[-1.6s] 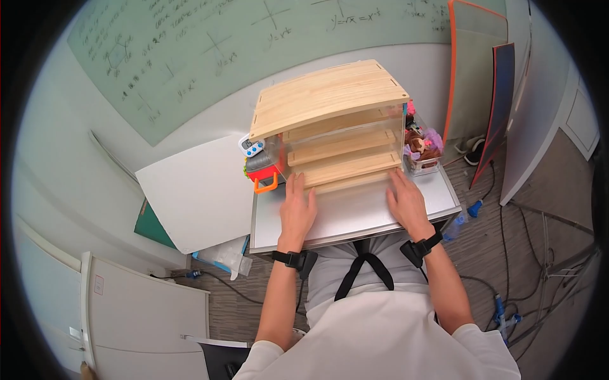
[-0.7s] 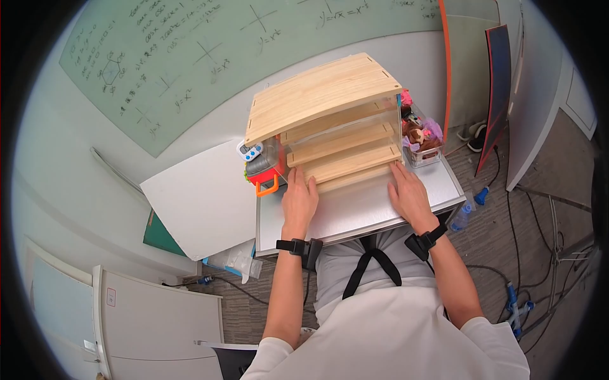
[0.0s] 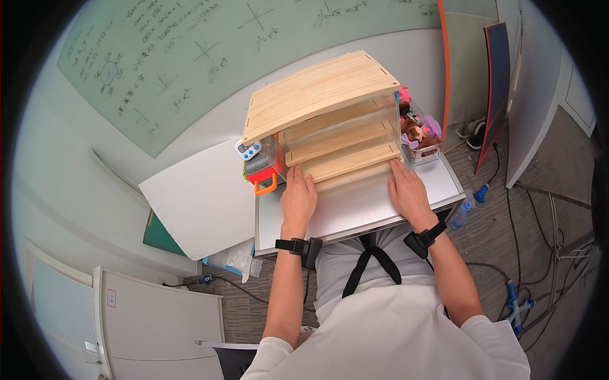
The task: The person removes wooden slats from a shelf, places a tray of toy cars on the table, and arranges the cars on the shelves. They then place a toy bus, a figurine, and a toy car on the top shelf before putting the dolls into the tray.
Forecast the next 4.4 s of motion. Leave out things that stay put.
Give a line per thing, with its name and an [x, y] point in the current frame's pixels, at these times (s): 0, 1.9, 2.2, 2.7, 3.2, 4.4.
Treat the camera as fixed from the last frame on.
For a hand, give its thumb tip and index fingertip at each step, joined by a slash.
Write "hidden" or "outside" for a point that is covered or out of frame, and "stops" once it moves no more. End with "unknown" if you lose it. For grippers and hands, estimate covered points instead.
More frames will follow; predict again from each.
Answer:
right hand: [392, 182]/[395, 161] [391, 181]/[395, 160] [391, 182]/[395, 161] [393, 183]/[393, 178] [389, 184]/[390, 185] [388, 184]/[389, 185]

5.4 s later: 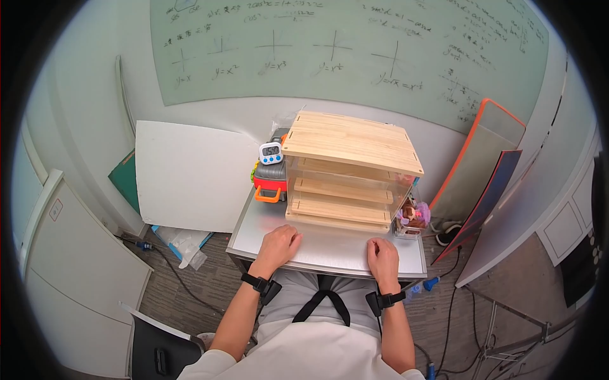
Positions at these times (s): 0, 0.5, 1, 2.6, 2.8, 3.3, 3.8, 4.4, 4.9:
right hand: [372, 243]/[372, 244] [372, 243]/[372, 244] [372, 243]/[373, 244] [372, 243]/[372, 244] [373, 243]/[373, 244] [375, 245]/[374, 245] [375, 246]/[374, 246] [421, 238]/[426, 229] [421, 242]/[427, 239]

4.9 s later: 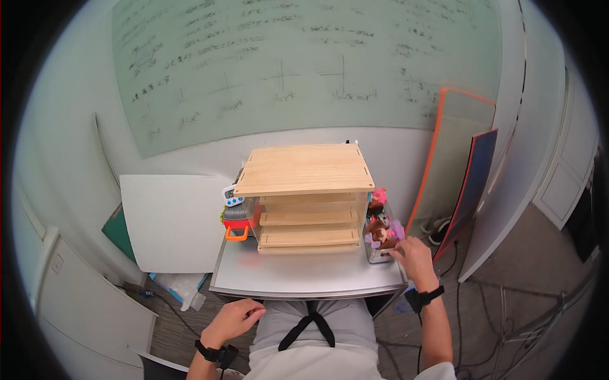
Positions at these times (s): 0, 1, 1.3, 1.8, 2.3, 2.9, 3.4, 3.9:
clear plastic tray of dolls and toy cars: [381, 228] [342, 270] [337, 272] [326, 274] [310, 271] stops
left hand: [264, 313]/[262, 309] [315, 316]/[309, 303] [310, 306]/[294, 301] [289, 298]/[274, 277] [270, 293]/[262, 273] [265, 294]/[261, 270] stops
right hand: [393, 255]/[400, 251] [301, 297]/[310, 299] [384, 261]/[380, 262] [384, 262]/[375, 266] [360, 270]/[358, 263] [367, 263]/[362, 261] [365, 256]/[363, 252] [365, 262]/[363, 254]

